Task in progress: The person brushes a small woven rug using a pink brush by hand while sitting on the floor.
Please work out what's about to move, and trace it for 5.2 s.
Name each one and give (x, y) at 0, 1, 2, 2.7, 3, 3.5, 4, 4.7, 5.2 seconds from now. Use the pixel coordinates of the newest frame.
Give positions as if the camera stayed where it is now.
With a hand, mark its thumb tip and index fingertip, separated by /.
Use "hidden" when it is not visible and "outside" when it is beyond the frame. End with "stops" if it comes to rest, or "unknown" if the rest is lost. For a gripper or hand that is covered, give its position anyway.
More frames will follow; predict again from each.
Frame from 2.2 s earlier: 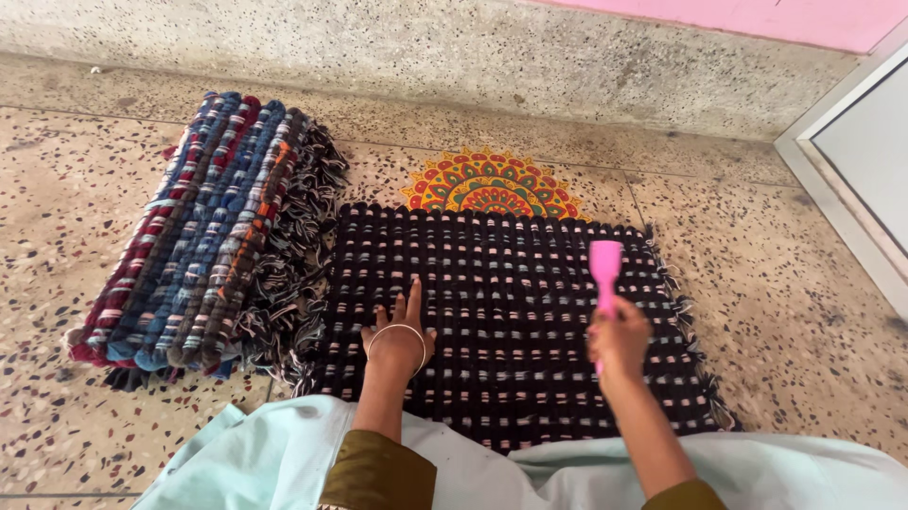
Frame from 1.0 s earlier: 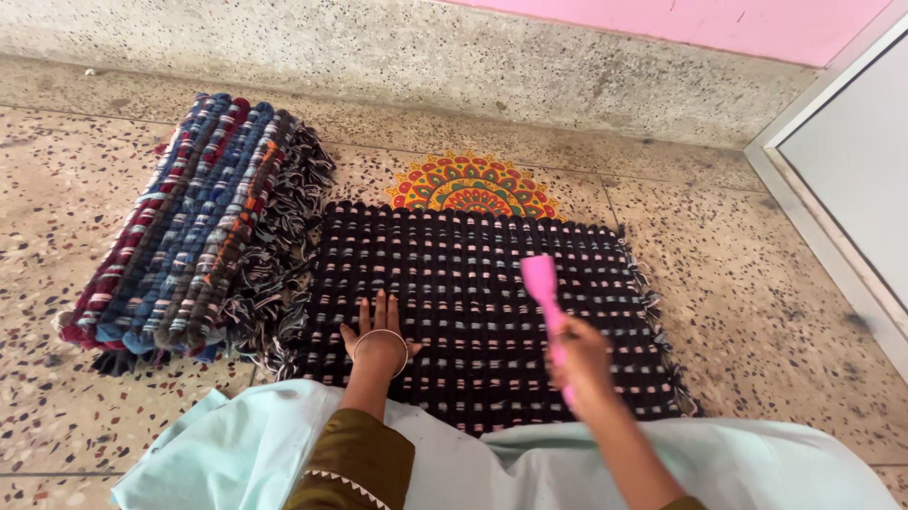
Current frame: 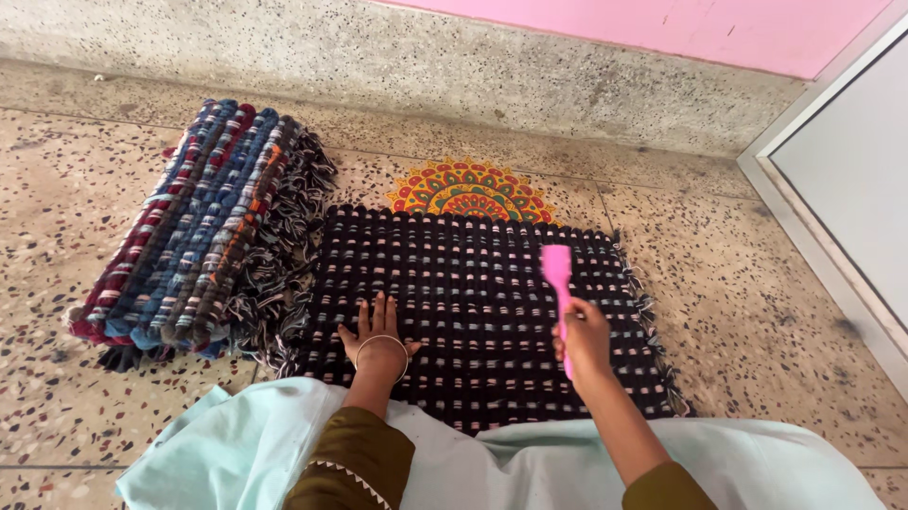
pink brush: (563, 300) (536, 284) (518, 325) (601, 337) (472, 359) (587, 336) (508, 330) (480, 361) (486, 394)
black woven rug with white dashes: (477, 309) (477, 309) (477, 309) (477, 309) (477, 309) (479, 303) (473, 286) stops
left hand: (419, 346)/(390, 299) (422, 344)/(393, 297) (420, 344)/(391, 295) (421, 341)/(393, 294) (420, 341)/(393, 295) (420, 389)/(398, 301) (434, 372)/(399, 292) (436, 369)/(403, 297) (427, 363)/(398, 305)
right hand: (556, 312)/(549, 302) (545, 301)/(536, 290) (547, 350)/(531, 336) (594, 344)/(586, 333) (521, 379)/(506, 359) (601, 365)/(599, 343) (532, 356)/(519, 338) (520, 382)/(502, 367) (536, 411)/(515, 396)

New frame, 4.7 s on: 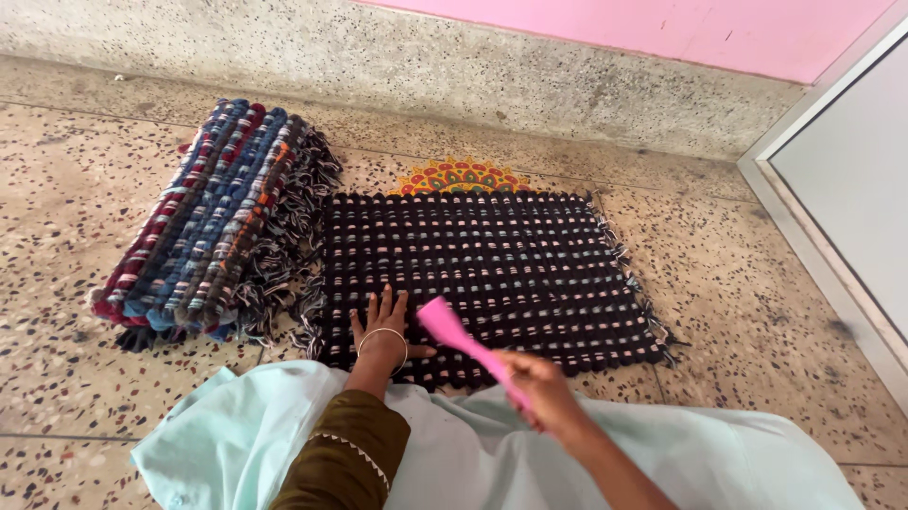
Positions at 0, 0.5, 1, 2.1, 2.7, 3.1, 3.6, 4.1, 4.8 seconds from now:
pink brush: (477, 351) (481, 382) (493, 401) (499, 389) (552, 331) (533, 322) (551, 309) (539, 289) (484, 304)
left hand: (434, 360)/(403, 290) (426, 354)/(399, 298) (435, 367)/(399, 304) (424, 335)/(404, 306) (409, 303)/(407, 303) (402, 293)/(400, 300) (394, 286)/(388, 284) (401, 282)/(392, 274) (397, 278)/(381, 269)
right hand: (515, 372)/(498, 358) (529, 399)/(509, 385) (540, 413)/(525, 401) (544, 409)/(523, 399) (552, 352)/(538, 338) (534, 340)/(523, 331) (544, 321)/(536, 310) (539, 301)/(532, 292) (500, 317)/(490, 307)

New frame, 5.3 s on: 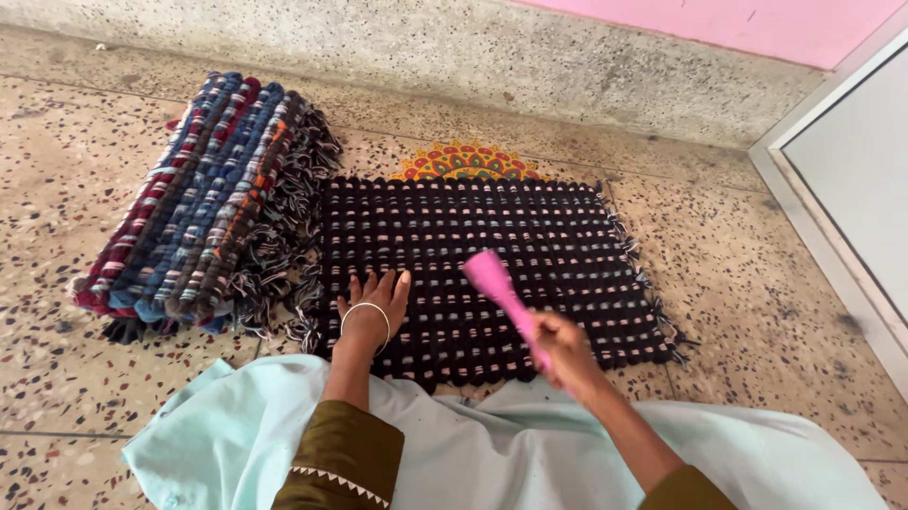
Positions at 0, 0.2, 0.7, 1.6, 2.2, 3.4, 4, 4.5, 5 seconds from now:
pink brush: (515, 310) (507, 328) (492, 363) (622, 321) (484, 332) (471, 330) (464, 353) (526, 321) (621, 307)
black woven rug with white dashes: (480, 272) (480, 272) (480, 272) (509, 292) stops
left hand: (406, 277)/(390, 270) (409, 285)/(390, 276) (414, 345)/(400, 290) (432, 382)/(428, 307) (426, 370)/(423, 300) (422, 360)/(406, 285) stops
right hand: (539, 328)/(528, 315) (552, 344)/(536, 330) (543, 382)/(520, 363) (643, 337)/(638, 326) (528, 353)/(513, 337) (513, 351)/(493, 338) (516, 371)/(501, 356) (545, 347)/(536, 335) (617, 318)/(607, 308)

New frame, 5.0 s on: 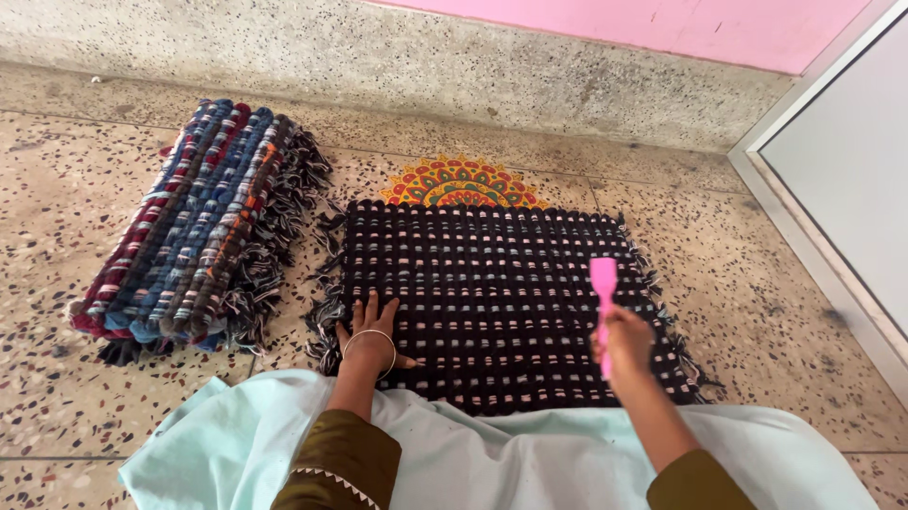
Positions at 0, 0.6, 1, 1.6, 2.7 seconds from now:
pink brush: (606, 307) (590, 309) (488, 323) (465, 361) (446, 331)
right hand: (602, 318)/(593, 309) (583, 323)/(577, 311) (525, 349)/(510, 331) (511, 380)/(494, 363) (487, 351)/(472, 335)

